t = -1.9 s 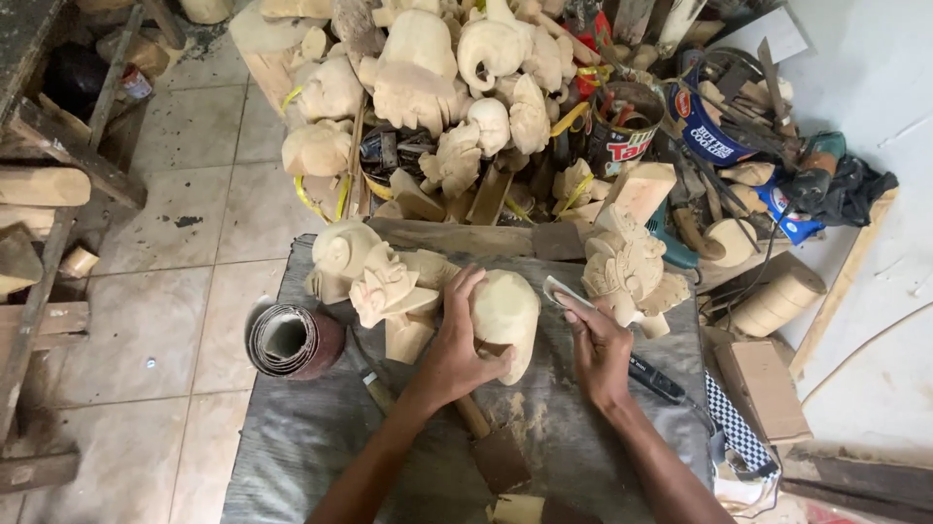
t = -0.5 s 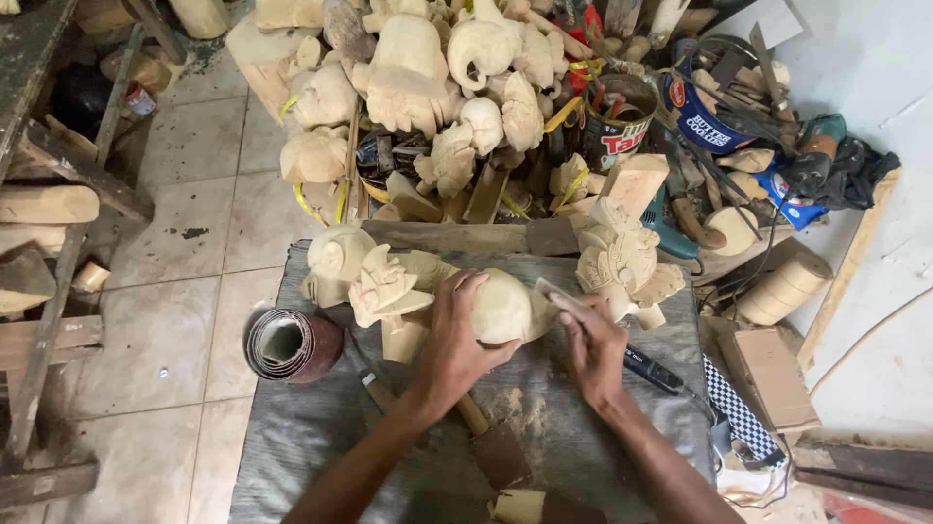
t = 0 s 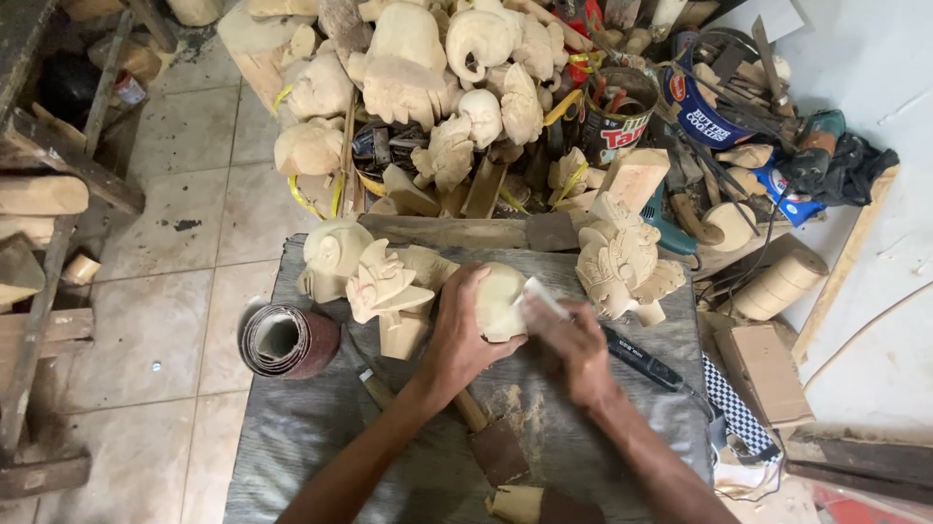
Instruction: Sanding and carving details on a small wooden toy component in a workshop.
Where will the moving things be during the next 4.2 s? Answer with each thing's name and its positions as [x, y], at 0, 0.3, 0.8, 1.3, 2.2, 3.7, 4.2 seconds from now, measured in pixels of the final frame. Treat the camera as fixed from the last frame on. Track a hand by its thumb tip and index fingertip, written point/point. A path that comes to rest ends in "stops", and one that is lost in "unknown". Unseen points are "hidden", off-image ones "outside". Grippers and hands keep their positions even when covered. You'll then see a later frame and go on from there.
right hand: [548, 319]/[534, 303] [539, 323]/[526, 304] [534, 331]/[522, 313] [539, 330]/[527, 315] [541, 332]/[520, 321] [542, 317]/[533, 304] [533, 323]/[529, 303]

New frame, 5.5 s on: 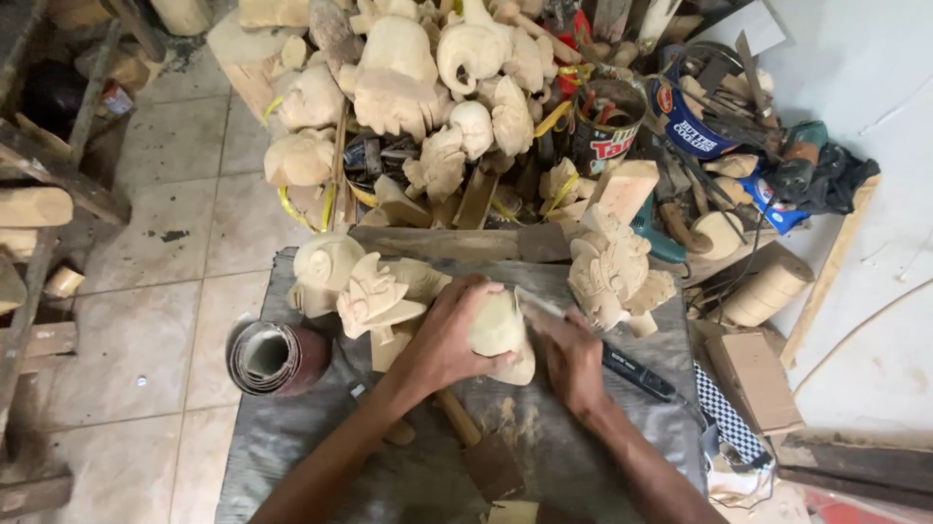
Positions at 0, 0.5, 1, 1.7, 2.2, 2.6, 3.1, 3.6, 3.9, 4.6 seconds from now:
small folded piece of sandpaper: [536, 304] [536, 308] [537, 310] [524, 326] [541, 306] [528, 304] [523, 302] [522, 299] [513, 321] [526, 294]
right hand: [560, 324]/[558, 321] [555, 342]/[528, 318] [527, 339]/[520, 323] [523, 348]/[516, 326] [545, 327]/[530, 310] [527, 332]/[519, 310] [538, 339]/[521, 317] [540, 331]/[538, 343] [514, 359]/[503, 333] [536, 339]/[530, 308]

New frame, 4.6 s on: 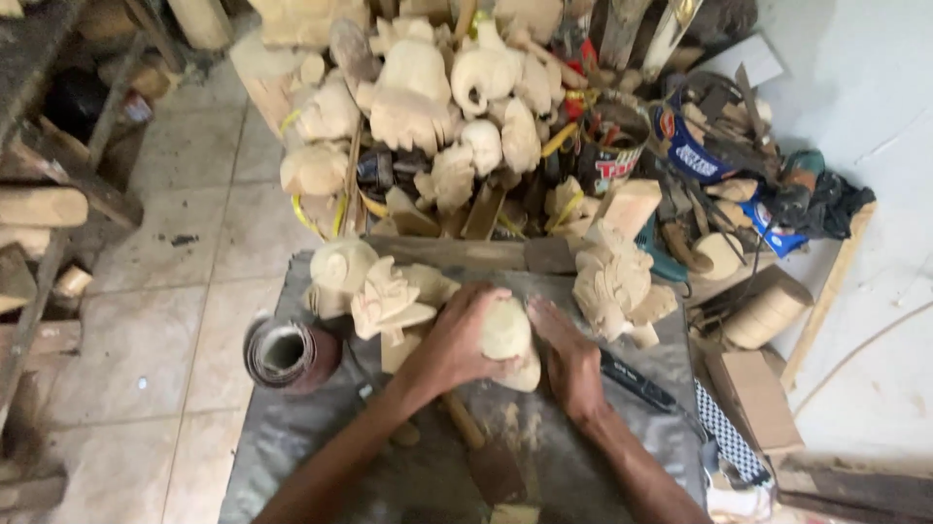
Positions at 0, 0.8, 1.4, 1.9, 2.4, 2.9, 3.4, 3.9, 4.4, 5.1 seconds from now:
small folded piece of sandpaper: [534, 304] [535, 310] [523, 318] [523, 316] [537, 307] [531, 308] [533, 307] [519, 310] [499, 341] [549, 323]
right hand: [542, 349]/[537, 318] [529, 342]/[521, 322] [523, 350]/[510, 333] [528, 347]/[520, 329] [538, 336]/[527, 323] [538, 343]/[525, 328] [536, 340]/[527, 317] [518, 349]/[510, 331] [513, 362]/[505, 349] [563, 337]/[560, 333]

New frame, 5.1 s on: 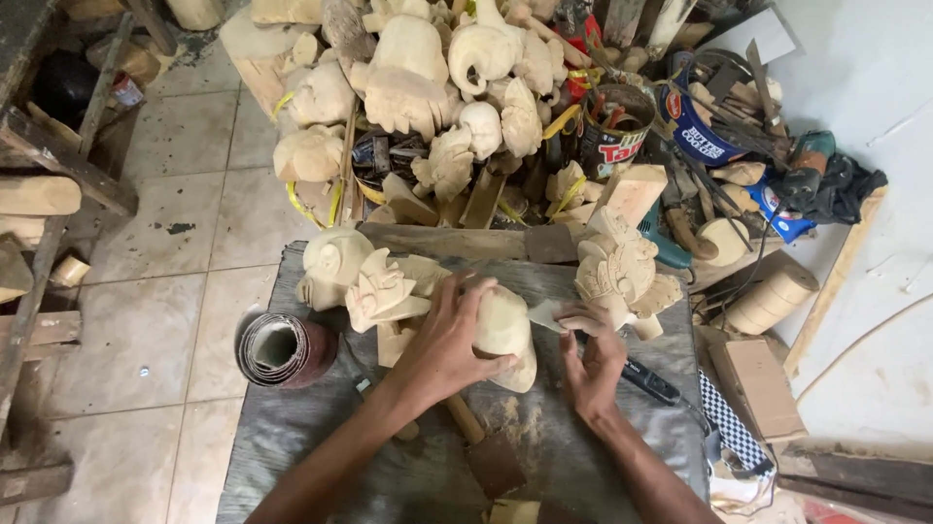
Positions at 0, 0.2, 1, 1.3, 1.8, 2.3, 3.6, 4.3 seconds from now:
small folded piece of sandpaper: [550, 314] [526, 321] [547, 305] [492, 289] [549, 302] [506, 317] [527, 310] [534, 302]
left hand: [515, 366]/[498, 282] [518, 365]/[491, 284] [515, 356]/[494, 271] [526, 346]/[487, 271] [521, 349]/[487, 269] [514, 350]/[490, 272] [515, 362]/[506, 280] [513, 346]/[500, 281]
right hand: [565, 329]/[561, 325] [536, 336]/[532, 332] [559, 312]/[541, 302] [515, 303]/[498, 298] [566, 321]/[544, 307] [516, 348]/[499, 336] [539, 325]/[522, 317] [537, 320]/[531, 308]

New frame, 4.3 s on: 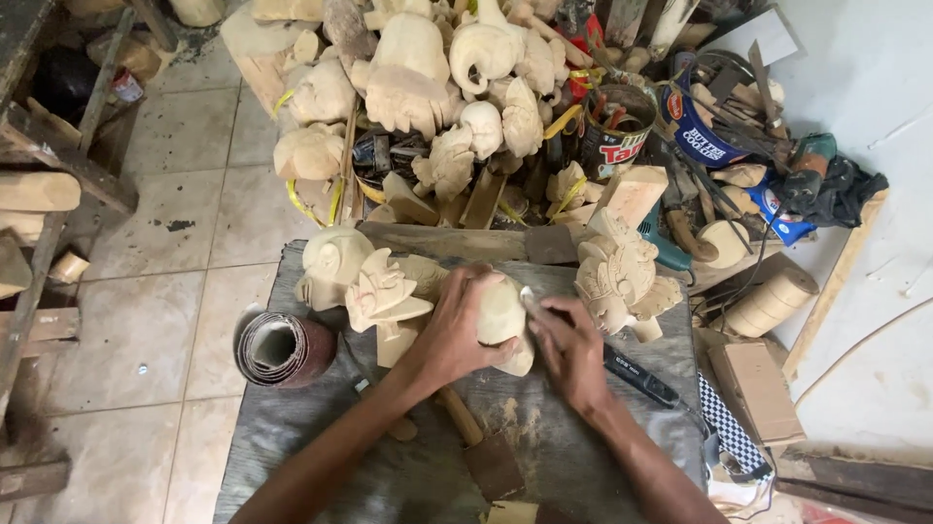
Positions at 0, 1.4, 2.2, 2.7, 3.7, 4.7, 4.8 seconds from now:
small folded piece of sandpaper: [532, 303] [522, 311] [531, 301] [538, 297] [551, 305] [514, 296] [522, 294]
right hand: [535, 321]/[529, 310] [528, 328]/[517, 314] [536, 324]/[531, 310] [545, 318]/[535, 308] [553, 312]/[538, 300] [517, 328]/[508, 315] [519, 327]/[514, 315]

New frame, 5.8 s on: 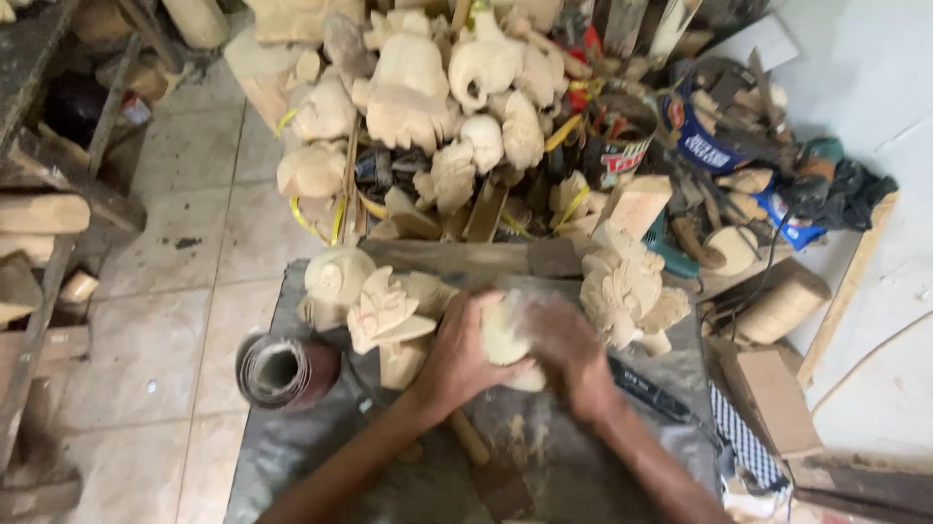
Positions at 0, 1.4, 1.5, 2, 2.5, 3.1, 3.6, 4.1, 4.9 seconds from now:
small folded piece of sandpaper: [518, 310] [518, 326] [525, 312] [516, 318] [520, 317] [540, 313] [540, 309] [534, 313] [532, 311]
right hand: [522, 348]/[510, 336] [529, 353]/[519, 339] [524, 359]/[509, 342] [518, 354]/[506, 342] [525, 352]/[512, 339] [536, 331]/[522, 313] [539, 336]/[528, 313] [532, 333]/[528, 307] [534, 340]/[521, 322]

